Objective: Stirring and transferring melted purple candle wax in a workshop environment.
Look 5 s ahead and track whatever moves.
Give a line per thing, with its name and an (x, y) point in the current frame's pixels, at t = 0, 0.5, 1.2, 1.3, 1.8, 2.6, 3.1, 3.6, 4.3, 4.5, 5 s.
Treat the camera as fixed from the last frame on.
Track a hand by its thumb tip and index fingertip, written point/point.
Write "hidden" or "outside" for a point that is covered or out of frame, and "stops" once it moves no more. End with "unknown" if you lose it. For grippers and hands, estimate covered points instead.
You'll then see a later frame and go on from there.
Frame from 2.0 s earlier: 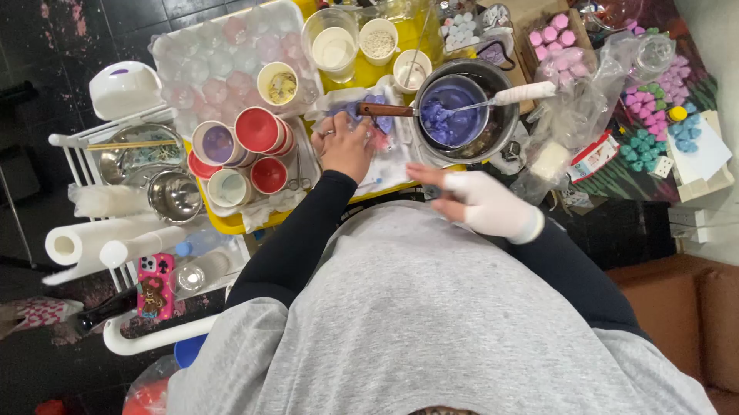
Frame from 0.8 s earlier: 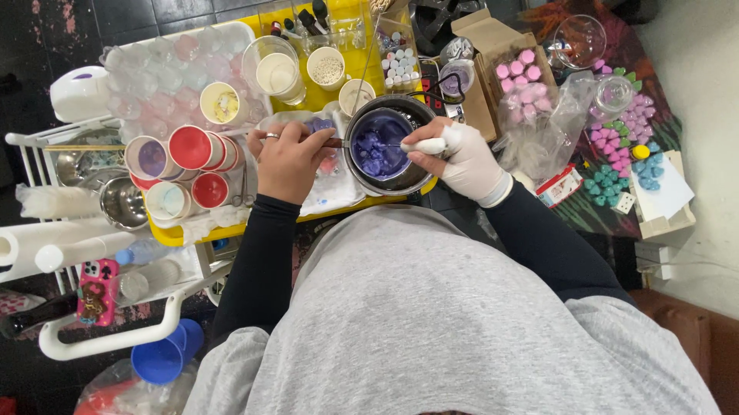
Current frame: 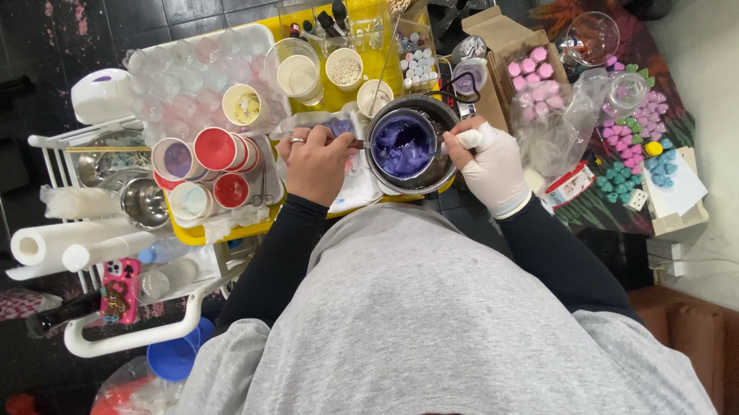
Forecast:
white-handled metal spoon: (455, 141) (426, 155) (417, 128) (406, 118) (381, 103) (414, 158) (393, 120) (406, 89) (429, 129) (418, 134) (403, 128)
right hand: (445, 142)/(449, 143) (417, 151)/(421, 151) (409, 129)/(416, 121) (398, 122)/(408, 113) (370, 107)/(380, 94) (406, 172)/(412, 158) (391, 134)/(383, 119) (393, 97)/(400, 80) (419, 126)/(432, 116) (415, 140)/(422, 124) (398, 143)/(404, 126)

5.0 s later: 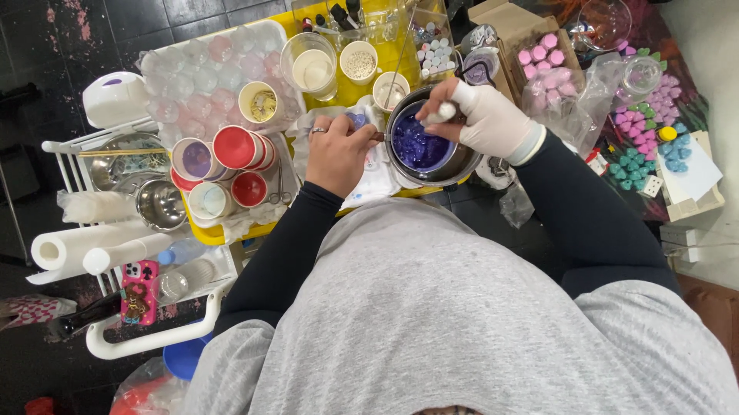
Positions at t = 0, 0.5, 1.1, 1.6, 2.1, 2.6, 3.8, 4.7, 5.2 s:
white-handled metal spoon: (436, 115) (433, 109) (459, 83) (458, 112) (469, 96) (481, 110) (402, 172) (458, 155) (438, 141)
right hand: (428, 132)/(435, 114) (422, 120)/(425, 101) (438, 82)/(462, 66) (435, 107)/(462, 97) (442, 90)/(461, 95) (464, 85)/(478, 98) (395, 179)/(395, 167) (437, 158)/(453, 151) (418, 146)/(430, 137)

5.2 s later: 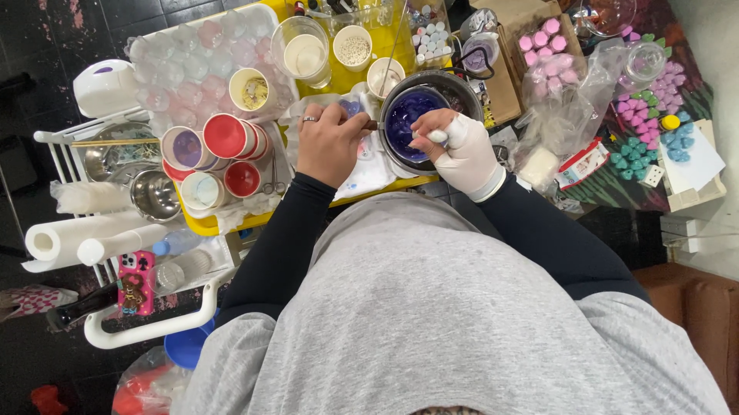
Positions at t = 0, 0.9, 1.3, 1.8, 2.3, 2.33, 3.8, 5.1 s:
white-handled metal spoon: (432, 137) (464, 119) (429, 110) (464, 128) (436, 104) (436, 106) (466, 118) (445, 138)
right hand: (412, 142)/(424, 132) (453, 114)/(465, 113) (412, 111)/(428, 98) (459, 139)/(464, 127) (422, 98)/(440, 92) (421, 100)/(439, 94) (462, 94)/(472, 99) (427, 142)/(439, 136)

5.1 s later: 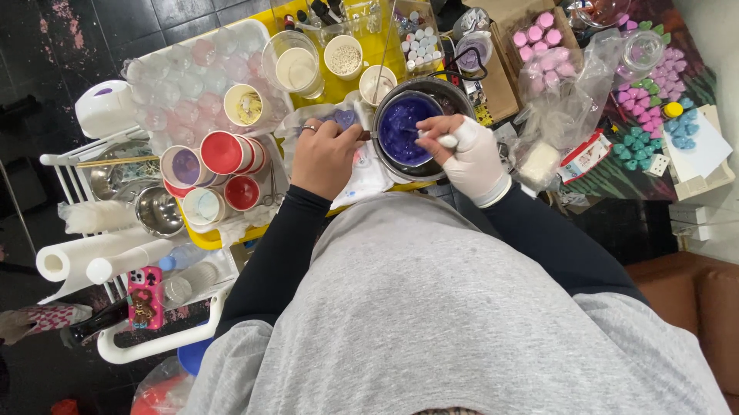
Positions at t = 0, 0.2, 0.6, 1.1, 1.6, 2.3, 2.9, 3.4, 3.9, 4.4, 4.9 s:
white-handled metal spoon: (436, 138) (454, 141) (429, 153) (441, 156) (454, 143) (441, 156) (436, 162) (443, 158) (451, 149) (454, 142) (455, 129)
right hand: (419, 143)/(431, 137) (435, 139)/(444, 133) (410, 157)/(428, 153) (423, 155)/(435, 153) (433, 142)/(447, 140) (422, 156)/(435, 154) (417, 163)/(429, 158) (424, 159)/(437, 154) (432, 149)/(446, 147) (435, 140)/(449, 137) (437, 130)/(449, 126)

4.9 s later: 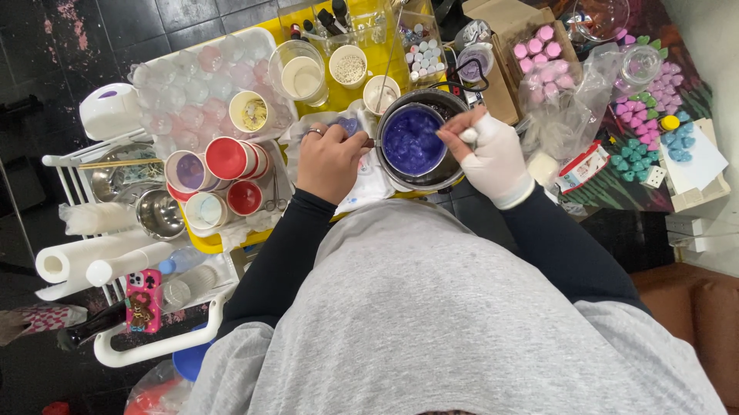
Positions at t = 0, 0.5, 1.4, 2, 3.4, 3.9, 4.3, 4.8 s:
white-handled metal spoon: (460, 136) (456, 134) (442, 145) (448, 138) (486, 150) (468, 125) (482, 119) (472, 110)
right hand: (441, 136)/(453, 133) (435, 137)/(450, 133) (423, 150)/(439, 147) (430, 145)/(443, 142) (498, 154)/(519, 145) (478, 107)/(489, 102) (497, 92)/(502, 85) (483, 82)/(495, 73)

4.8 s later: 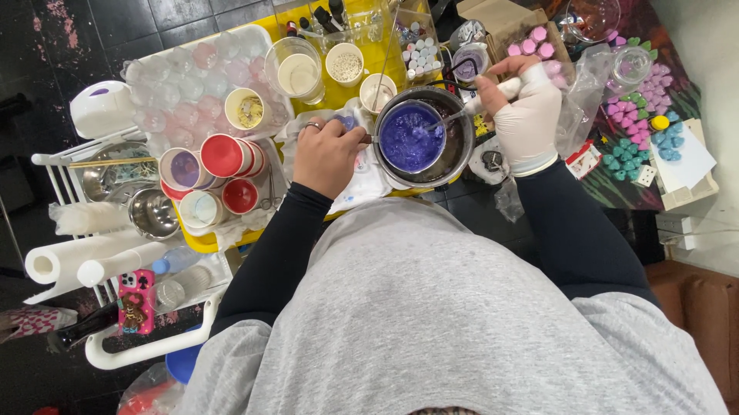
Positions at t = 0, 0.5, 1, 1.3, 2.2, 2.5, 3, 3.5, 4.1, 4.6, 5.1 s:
white-handled metal spoon: (471, 107) (474, 113) (498, 120) (506, 116) (496, 95) (500, 94) (514, 91) (506, 100) (477, 126) (480, 146) (469, 124)
right hand: (482, 79)/(494, 70) (485, 115)/(503, 90) (518, 120)/(540, 101) (522, 116)/(546, 98) (514, 63)/(527, 62) (517, 58)/(534, 57) (538, 52)/(554, 54) (530, 100)/(549, 86) (491, 141)/(485, 138) (465, 151)/(477, 144) (474, 120)/(487, 114)

